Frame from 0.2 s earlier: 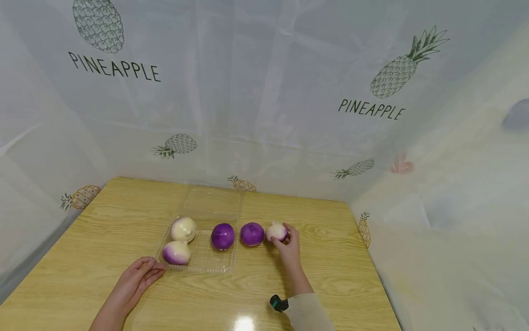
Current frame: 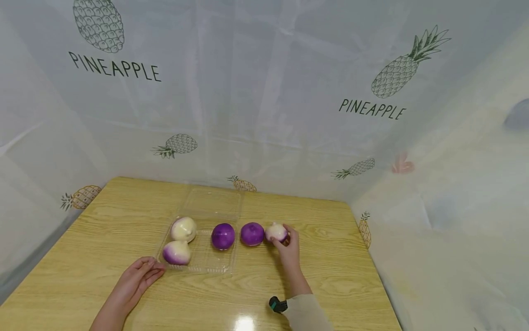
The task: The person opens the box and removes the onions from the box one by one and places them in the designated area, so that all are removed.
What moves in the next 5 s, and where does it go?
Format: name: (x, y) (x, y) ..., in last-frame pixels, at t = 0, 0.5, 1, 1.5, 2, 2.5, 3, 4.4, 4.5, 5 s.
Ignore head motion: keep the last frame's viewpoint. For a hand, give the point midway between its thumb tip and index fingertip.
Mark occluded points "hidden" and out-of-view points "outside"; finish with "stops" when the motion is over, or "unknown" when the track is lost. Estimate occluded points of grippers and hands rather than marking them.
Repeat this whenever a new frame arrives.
right hand: (279, 235) (279, 238) (280, 241) (279, 242) (280, 246) (271, 247) (237, 246) (177, 254) (176, 254) (172, 250)

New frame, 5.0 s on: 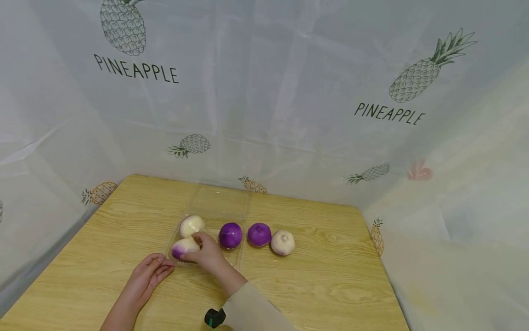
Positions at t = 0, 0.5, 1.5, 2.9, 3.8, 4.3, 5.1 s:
white and purple onion: (185, 249) (185, 249) (214, 247) (274, 254) (300, 253) (306, 247) (307, 244)
right hand: (183, 248) (184, 251) (215, 248) (278, 257) (306, 255) (312, 249) (311, 244)

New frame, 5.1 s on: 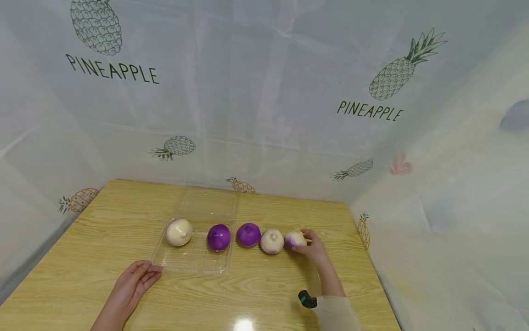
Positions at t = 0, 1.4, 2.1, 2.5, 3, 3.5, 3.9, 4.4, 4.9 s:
right hand: (300, 242) (299, 245) (299, 246) (299, 247) (299, 245) (277, 239) (249, 242) (220, 245) (197, 245)

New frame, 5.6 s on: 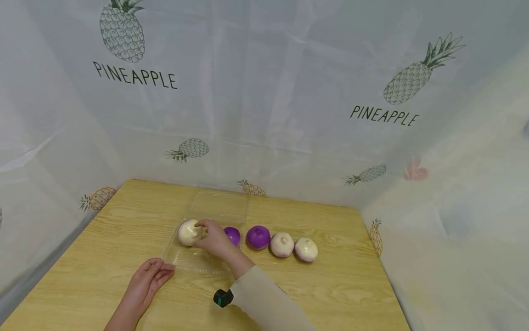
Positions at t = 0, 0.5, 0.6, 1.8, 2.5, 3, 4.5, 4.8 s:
white and purple onion: (190, 233) (189, 233) (189, 233) (189, 242) (208, 247) (224, 247) (284, 245) (299, 246)
right hand: (190, 239) (185, 235) (184, 235) (185, 247) (204, 250) (221, 249) (282, 248) (298, 247)

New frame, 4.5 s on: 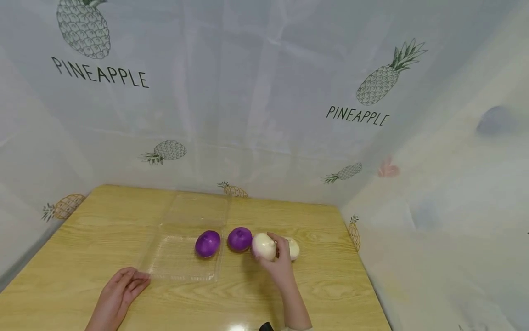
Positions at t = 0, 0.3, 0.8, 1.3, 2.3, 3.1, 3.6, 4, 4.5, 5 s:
white and purple onion: (264, 246) (279, 246) (294, 248) (304, 252) (313, 259) (311, 255) (310, 249) stops
right hand: (262, 249) (278, 248) (295, 249) (305, 253) (317, 259) (315, 255) (314, 250) stops

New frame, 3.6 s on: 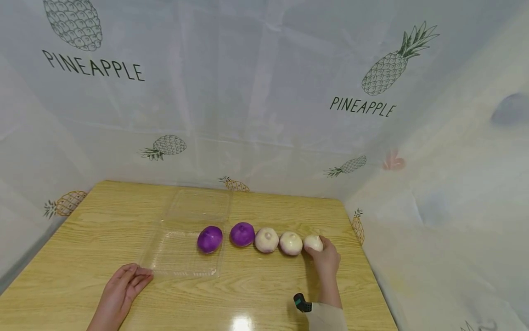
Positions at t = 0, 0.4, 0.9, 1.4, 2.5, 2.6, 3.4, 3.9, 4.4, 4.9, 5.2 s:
right hand: (317, 245) (317, 244) (317, 246) (317, 242) (319, 249) (318, 248) (314, 247) (300, 243) (269, 243) (242, 243) (229, 245)

